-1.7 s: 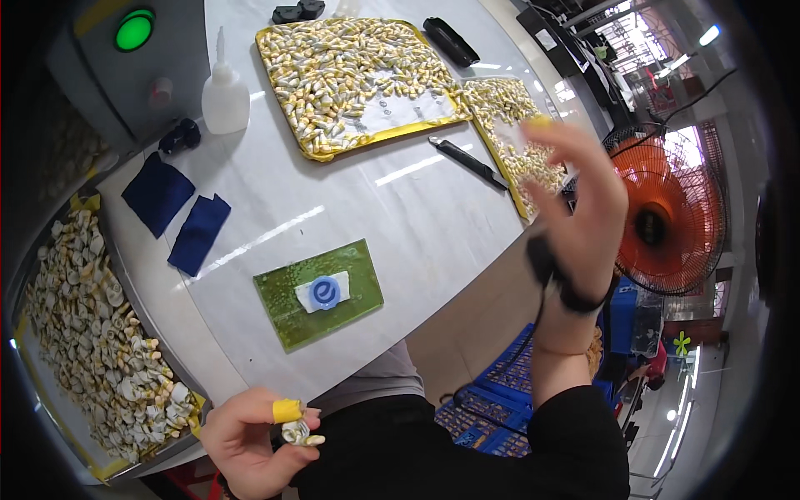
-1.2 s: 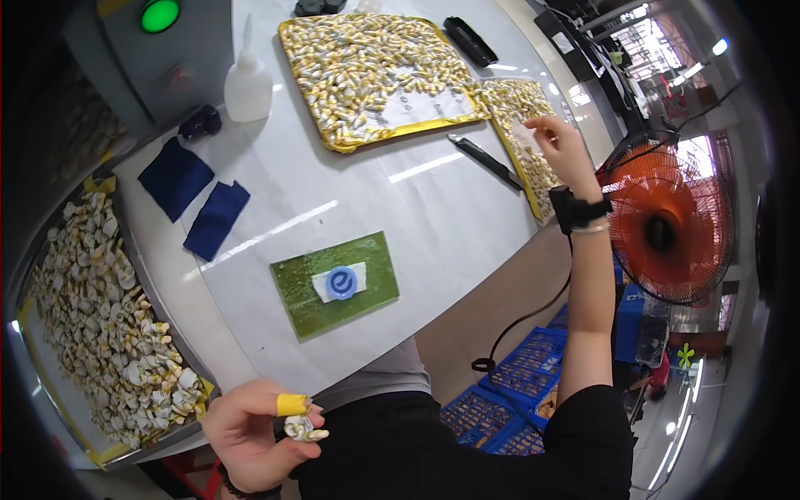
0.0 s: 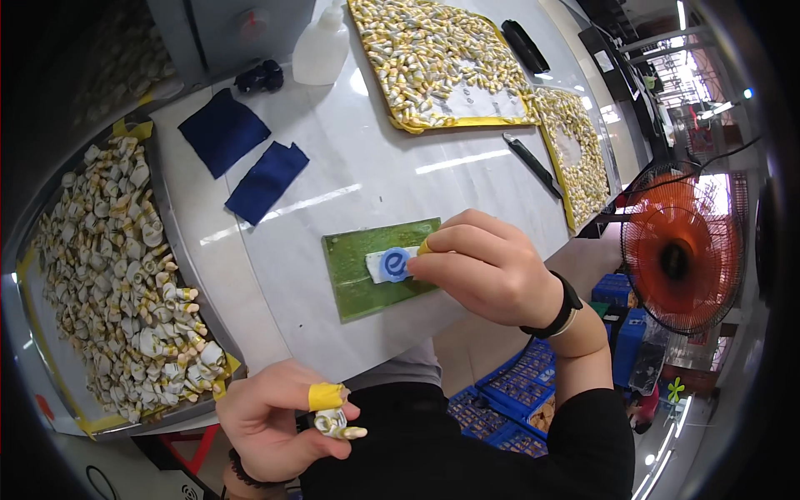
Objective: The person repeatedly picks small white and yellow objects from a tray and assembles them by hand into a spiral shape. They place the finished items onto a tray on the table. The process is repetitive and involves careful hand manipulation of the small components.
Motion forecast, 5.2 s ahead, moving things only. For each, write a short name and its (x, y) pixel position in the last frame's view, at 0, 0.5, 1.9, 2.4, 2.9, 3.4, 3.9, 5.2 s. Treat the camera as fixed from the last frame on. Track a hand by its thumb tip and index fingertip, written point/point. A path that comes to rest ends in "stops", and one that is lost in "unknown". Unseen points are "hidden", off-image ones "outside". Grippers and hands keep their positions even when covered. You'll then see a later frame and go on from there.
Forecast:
white and yellow figurine torso: (330, 422) (362, 412) (376, 405) (391, 413) hidden hidden hidden hidden
small figurine arm: (355, 432) (392, 418) (369, 425) (408, 430) hidden hidden hidden hidden
small figurine arm: hidden (411, 350) (389, 426) (412, 422) hidden hidden hidden hidden
left hand: (358, 449)/(329, 396) (393, 423)/(355, 388) (387, 417)/(364, 376) (395, 432)/(382, 401) (63, 186)/(61, 135) (32, 151)/(37, 123) (330, 480)/(336, 440) (359, 401)/(396, 392)
right hand: (442, 275)/(426, 262) (427, 338)/(427, 329) (409, 409)/(408, 395) (413, 425)/(410, 409) (438, 365)/(440, 348) (550, 152)/(556, 142) (491, 88)/(493, 82) (422, 364)/(407, 359)

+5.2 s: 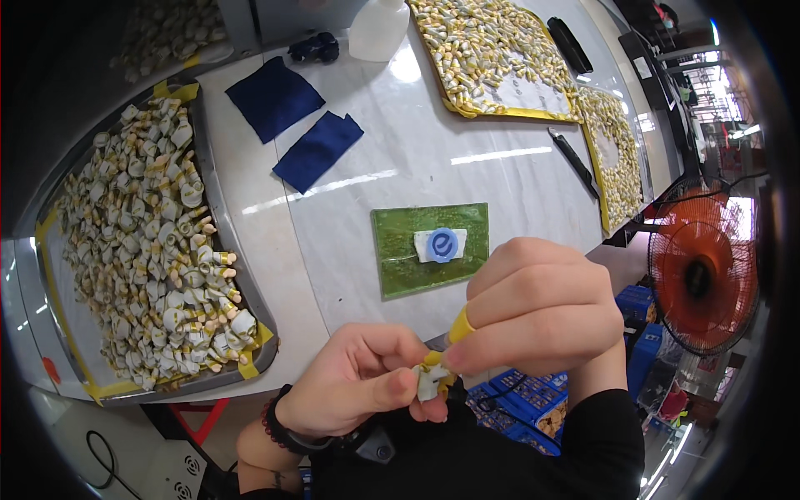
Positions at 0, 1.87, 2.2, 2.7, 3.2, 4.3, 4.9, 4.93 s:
white and yellow figurine torso: (431, 379) (411, 400) (412, 397) (407, 390) (402, 398) (430, 404) (429, 375) (430, 374)
small figurine arm: (441, 371) (434, 410) (433, 408) (430, 403) (425, 410) (458, 412) (447, 403) (443, 402)
small figurine arm: hidden hidden hidden (567, 169) hidden (448, 390) (450, 379) (451, 379)
left hand: (400, 379)/(432, 374) (433, 419)/(416, 373) (432, 419)/(419, 371) (424, 420)/(406, 364) (425, 434)/(398, 373) (443, 413)/(423, 391) (447, 391)/(425, 358) (444, 390)/(423, 355)
right hand: (470, 343)/(458, 337) (624, 140)/(626, 129) (596, 135)/(600, 135) (577, 173)/(572, 155) (479, 263)/(462, 251) (455, 385)/(475, 380) (467, 376)/(466, 369) (469, 380)/(468, 371)

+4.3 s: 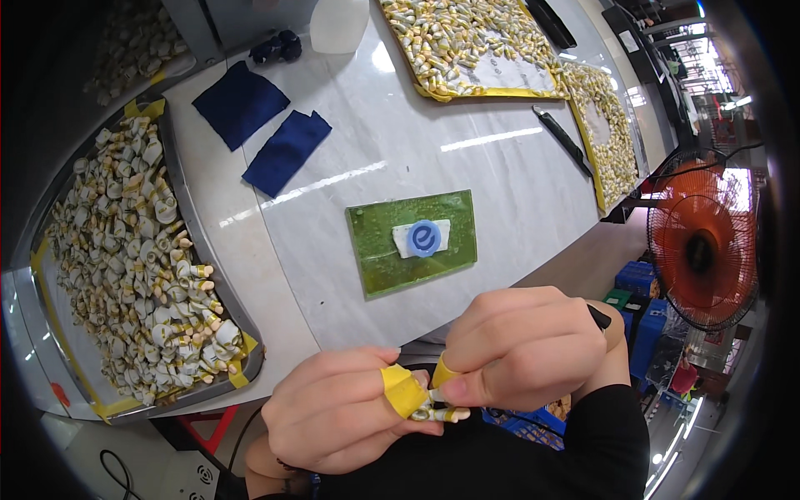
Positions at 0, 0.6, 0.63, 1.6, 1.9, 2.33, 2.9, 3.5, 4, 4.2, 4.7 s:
white and yellow figurine torso: (421, 407) (417, 379) (419, 377) (124, 350) hidden hidden hidden hidden hidden hidden hidden
white and yellow figurine torso: hidden hidden hidden hidden hidden hidden (67, 142) (326, 468) (359, 401) (353, 391) (396, 391)
small figurine arm: (451, 415) (438, 407) (434, 406) (139, 359) hidden hidden hidden hidden hidden hidden hidden
small figurine arm: hidden hidden hidden hidden hidden hidden hidden (458, 238) (441, 244) (434, 273) (401, 385)
left hand: (438, 415)/(411, 396) (439, 393)/(410, 362) (436, 393)/(409, 358) (120, 366)/(93, 342) (77, 119)/(77, 90) (113, 93)/(107, 68) (63, 169)/(60, 133) (357, 479)/(326, 441) (353, 433)/(358, 372) (327, 415)/(360, 364) (362, 382)/(396, 387)
right hand: (444, 388)/(465, 384) (456, 379)/(453, 374) (458, 383)/(454, 376) (479, 374)/(489, 354) (496, 359)/(507, 346) (571, 217)/(580, 205) (510, 59)/(515, 54) (494, 236)/(480, 231) (469, 244)/(461, 233) (465, 254)/(454, 242) (436, 365)/(425, 360)

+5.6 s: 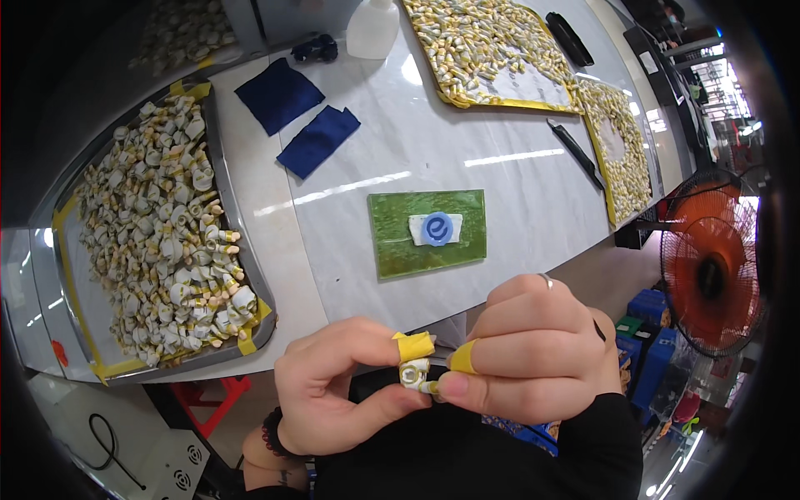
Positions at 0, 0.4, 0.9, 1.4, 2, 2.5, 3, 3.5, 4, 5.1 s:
white and yellow figurine torso: (414, 374) (379, 383) (386, 387) (389, 389) (369, 371) (391, 376) (401, 386) (398, 366) (412, 381) hidden
small figurine arm: (431, 387) (399, 396) (404, 399) (411, 402) (395, 378) (420, 388) (429, 397) (410, 395) (414, 390) hidden
small figurine arm: hidden hidden hidden hidden hidden (424, 357) (421, 373) (417, 370) (428, 400) hidden
left hand: (424, 393)/(407, 355) (401, 402)/(387, 366) (403, 406)/(391, 370) (406, 411)/(390, 363) (393, 395)/(362, 346) (416, 389)/(379, 359) (422, 395)/(398, 370) (421, 383)/(387, 344) (417, 397)/(408, 368) (143, 130)/(142, 87)
right hand: (457, 383)/(455, 377) (633, 172)/(643, 146) (607, 127)/(609, 126) (522, 237)/(508, 224) (465, 254)/(453, 244) (442, 351)/(441, 339) (430, 370)/(436, 364) (433, 374)/(433, 361) (430, 403)/(428, 383) (590, 179)/(599, 165)

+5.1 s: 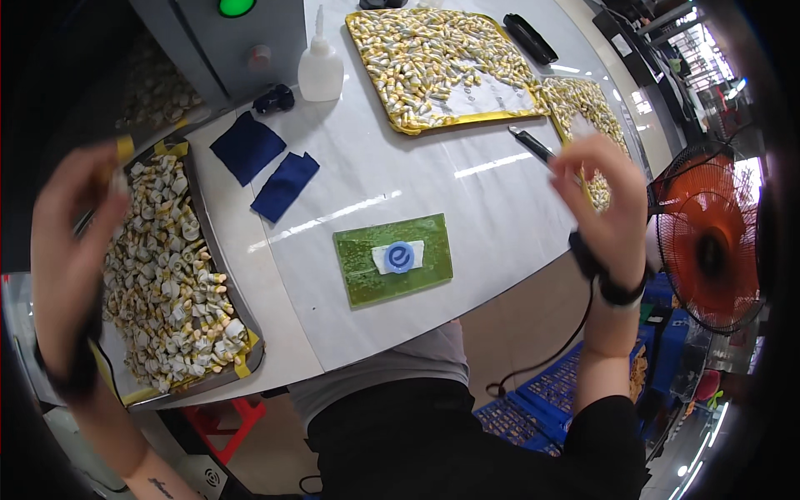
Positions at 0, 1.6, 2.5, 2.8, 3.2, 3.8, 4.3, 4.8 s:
white and yellow figurine torso: (119, 182) (352, 377) (375, 398) (392, 416) (397, 425) (386, 420) (343, 417) (344, 425)
small figurine arm: hidden (372, 376) (384, 410) (405, 427) (406, 434) (395, 435) (358, 429) (362, 436)
left hand: (112, 206)/(104, 166) (318, 374)/(358, 366) (381, 420)/(371, 381) (406, 434)/(382, 404) (408, 457)/(379, 423) (405, 438)/(370, 425) (347, 446)/(356, 391) (356, 449)/(351, 397)
right hand: (546, 177)/(553, 161) (407, 357)/(386, 348) (405, 394)/(388, 388) (419, 406)/(425, 412) (421, 414)/(427, 414) (412, 420)/(420, 418) (610, 103)/(613, 89) (579, 104)/(581, 99)

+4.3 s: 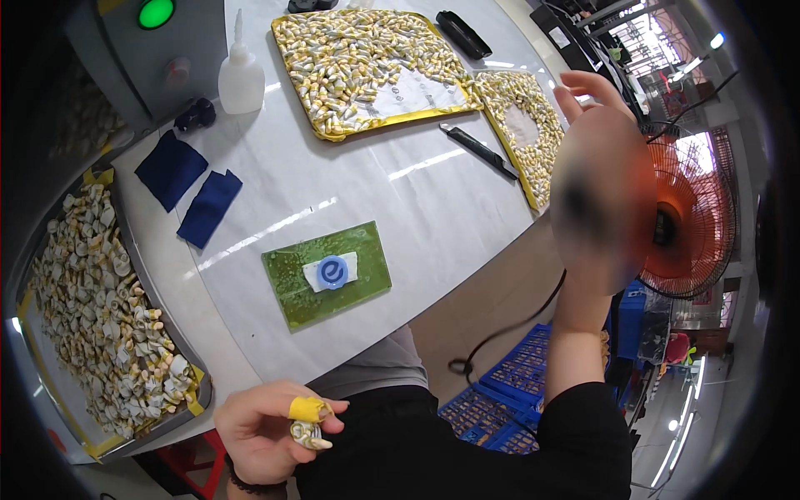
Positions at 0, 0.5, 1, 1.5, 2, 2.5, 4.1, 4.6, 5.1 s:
white and yellow figurine torso: (305, 432) (308, 441) (318, 437) (301, 420) (325, 420) (339, 428) (324, 410) (334, 422) hidden
small figurine arm: (321, 444) (327, 449) (343, 446) (328, 428) (353, 426) (368, 434) (326, 428) (343, 433) hidden
small figurine arm: hidden hidden (359, 279) (347, 282) (340, 404) (339, 417) (341, 427) (351, 440) hidden
left hand: (312, 461)/(315, 405) (323, 464)/(311, 412) (331, 465)/(314, 410) (323, 451)/(289, 395) (346, 429)/(314, 403) (360, 437)/(334, 415) (341, 428)/(318, 383) (339, 440)/(332, 410) (41, 244)/(35, 211)
right hand: (560, 103)/(564, 88) (529, 106)/(532, 100) (393, 274)/(374, 265) (381, 285)/(368, 274) (357, 393)/(347, 390) (352, 407)/(344, 406) (351, 424)/(353, 406) (352, 437)/(337, 419) (387, 390)/(383, 363)

